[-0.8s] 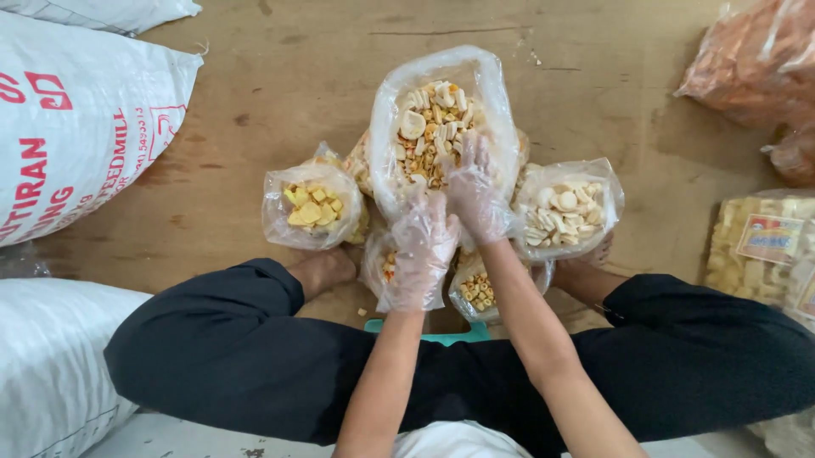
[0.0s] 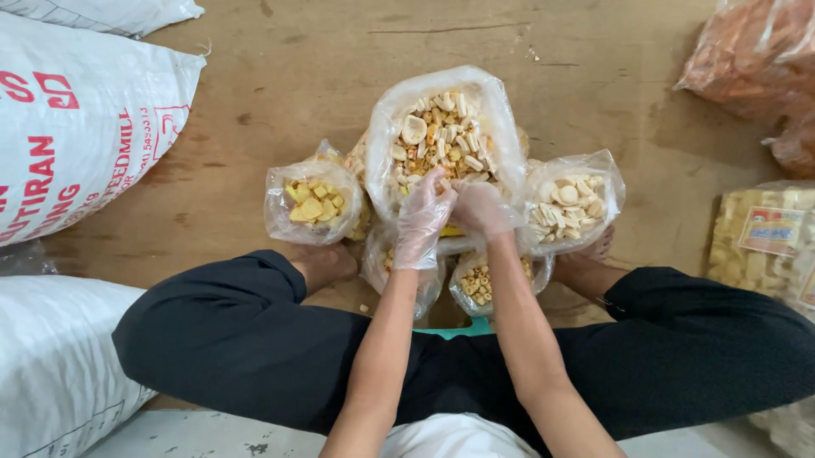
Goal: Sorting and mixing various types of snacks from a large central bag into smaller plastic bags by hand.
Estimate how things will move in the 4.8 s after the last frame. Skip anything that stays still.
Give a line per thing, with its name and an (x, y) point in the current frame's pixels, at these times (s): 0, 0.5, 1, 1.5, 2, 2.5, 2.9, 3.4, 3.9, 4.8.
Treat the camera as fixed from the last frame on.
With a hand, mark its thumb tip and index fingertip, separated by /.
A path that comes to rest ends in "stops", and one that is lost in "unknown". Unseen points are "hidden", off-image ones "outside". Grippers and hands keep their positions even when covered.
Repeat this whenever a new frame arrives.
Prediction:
small white cracker piece: hidden hidden hidden hidden hidden hidden hidden (470, 189) (595, 183) hidden
left hand: (453, 193)/(442, 173) (425, 184)/(419, 169) (433, 182)/(419, 160) (357, 187)/(357, 176) (392, 179)/(375, 160) (435, 202)/(438, 199) (441, 200)/(436, 198) (466, 197)/(463, 166) (401, 182)/(407, 178) (428, 194)/(428, 198)
right hand: (464, 212)/(463, 205) (445, 167)/(447, 161) (442, 167)/(444, 157) (464, 198)/(467, 193) (449, 217)/(456, 219) (573, 189)/(580, 182) (489, 198)/(505, 168) (462, 191)/(461, 181) (565, 184)/(593, 163) (449, 192)/(452, 190)

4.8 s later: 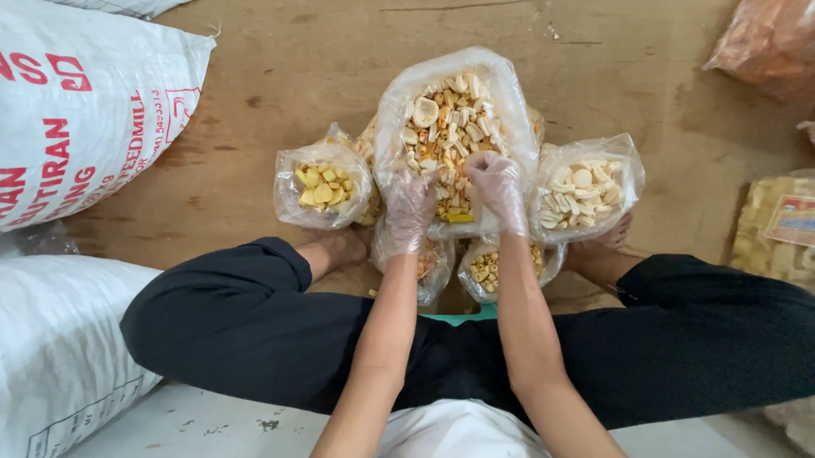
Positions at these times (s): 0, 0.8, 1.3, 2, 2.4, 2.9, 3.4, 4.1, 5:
left hand: (436, 178)/(436, 182) (438, 182)/(434, 183) (435, 212)/(431, 210) (440, 175)/(436, 172) (498, 182)/(486, 145) (433, 194)/(429, 190) (441, 194)/(434, 192) (443, 185)/(439, 180) (439, 173)/(437, 161)
right hand: (458, 176)/(460, 174) (462, 204)/(470, 186) (465, 198)/(468, 197) (593, 173)/(595, 156) (476, 181)/(474, 163) (589, 181)/(601, 187) (469, 188)/(478, 190) (479, 184)/(481, 178) (468, 183)/(478, 174)

